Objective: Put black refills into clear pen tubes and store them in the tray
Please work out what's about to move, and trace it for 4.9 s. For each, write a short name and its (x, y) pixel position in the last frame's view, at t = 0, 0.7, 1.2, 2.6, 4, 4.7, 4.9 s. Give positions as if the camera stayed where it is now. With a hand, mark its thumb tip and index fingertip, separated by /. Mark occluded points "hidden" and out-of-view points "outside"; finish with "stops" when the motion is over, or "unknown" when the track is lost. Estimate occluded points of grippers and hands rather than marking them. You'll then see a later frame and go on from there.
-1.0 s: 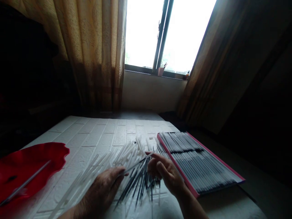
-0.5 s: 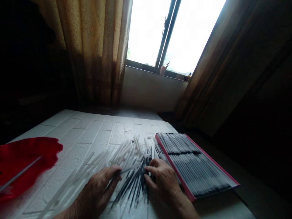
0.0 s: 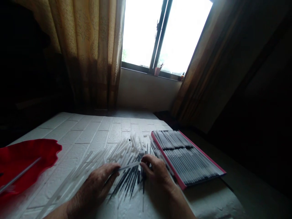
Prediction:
left hand: (116, 173)/(121, 166) (119, 174)/(123, 168) (115, 175)/(124, 168) (115, 174)/(123, 169) (116, 175)/(125, 171) stops
right hand: (141, 164)/(141, 164) (141, 168)/(139, 164) (142, 167)/(137, 164) (144, 168)/(140, 164) (142, 166)/(142, 175) (141, 168)/(139, 170) (141, 166)/(143, 178)

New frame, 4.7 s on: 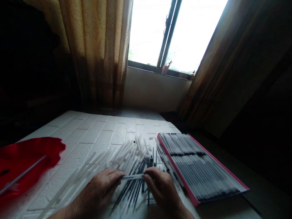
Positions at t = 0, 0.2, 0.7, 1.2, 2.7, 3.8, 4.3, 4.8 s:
clear pen tube: (131, 177) (131, 178) (131, 176) (132, 177) (129, 175) (153, 155) (152, 155) (137, 171)
left hand: (119, 181)/(127, 177) (118, 182)/(128, 179) (118, 182)/(126, 178) (119, 182)/(128, 178) (121, 180)/(122, 180) (109, 158)/(112, 153) (103, 166)/(113, 161) (112, 158)/(111, 157)
right hand: (146, 176)/(144, 179) (146, 174)/(147, 187) (147, 176)/(144, 174) (147, 174)/(145, 179) (148, 171)/(146, 173) (157, 162)/(155, 160) (156, 163)/(153, 162) (143, 179)/(140, 179)

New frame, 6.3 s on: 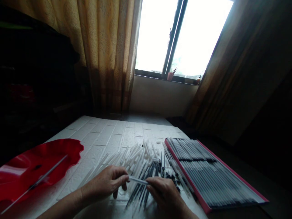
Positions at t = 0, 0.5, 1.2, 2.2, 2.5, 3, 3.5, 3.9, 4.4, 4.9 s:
clear pen tube: (139, 181) (139, 185) (139, 185) (141, 178) (153, 177) (233, 179) hidden hidden hidden hidden
left hand: (132, 177)/(127, 187) (134, 183)/(130, 191) (134, 183)/(131, 190) (131, 173)/(129, 175) (131, 176)/(130, 177) unknown
right hand: (147, 187)/(143, 187) (146, 189)/(144, 191) (147, 188)/(145, 191) (154, 184)/(151, 183) (167, 184)/(162, 182) (237, 180)/(231, 178) (230, 180)/(223, 179) (208, 168)/(202, 164) (154, 155)/(155, 155) (159, 155)/(159, 158)

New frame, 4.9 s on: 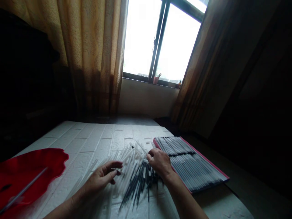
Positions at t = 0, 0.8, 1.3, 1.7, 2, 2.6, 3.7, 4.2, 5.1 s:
clear pen tube: (143, 150) (128, 181) (127, 180) (127, 175) (127, 175) (126, 175) (124, 172) (126, 174) (129, 176)
black pen refill: hidden hidden (149, 175) (148, 172) (147, 174) (142, 165) hidden hidden hidden
left hand: (119, 171)/(122, 165) (122, 183)/(125, 183) (121, 184)/(124, 180) (121, 179)/(124, 174) (121, 180)/(123, 175) (122, 181)/(125, 178) (121, 178)/(122, 176) (121, 179)/(122, 175) (121, 181)/(124, 180)
right hand: (148, 155)/(149, 157) (158, 181)/(152, 179) (151, 177)/(152, 181) (157, 174)/(154, 176) (159, 176)/(156, 179) (154, 163)/(153, 163) (160, 170)/(155, 167) (152, 186)/(148, 184) (139, 175)/(136, 171)

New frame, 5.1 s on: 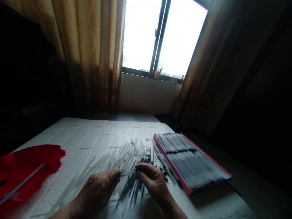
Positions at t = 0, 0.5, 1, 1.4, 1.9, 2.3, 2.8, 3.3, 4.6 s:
right hand: (137, 172)/(134, 168) (137, 174)/(135, 170) (138, 175)/(134, 173) (138, 175)/(136, 181) (139, 175)/(136, 173) (139, 174)/(138, 183) (139, 177)/(136, 175) (138, 175)/(137, 181) (139, 176)/(138, 182)

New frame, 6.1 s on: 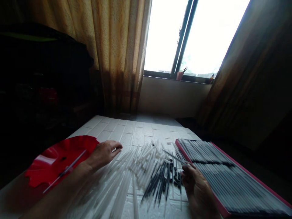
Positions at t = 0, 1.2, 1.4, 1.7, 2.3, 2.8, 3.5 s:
clear pen tube: (174, 158) (171, 159) (171, 159) (170, 160) (159, 169) (160, 169) (152, 174)
left hand: (121, 149)/(122, 150) (125, 167)/(133, 166) (123, 162)/(126, 163) (127, 162)/(127, 162) (137, 165)/(135, 165) (139, 171)/(137, 169) (143, 166)/(141, 169)
right hand: (186, 166)/(187, 164) (183, 166)/(184, 164) (183, 165)/(184, 164) (183, 166)/(184, 164) (172, 169)/(171, 168) (171, 169)/(170, 169) (160, 181)/(155, 181)

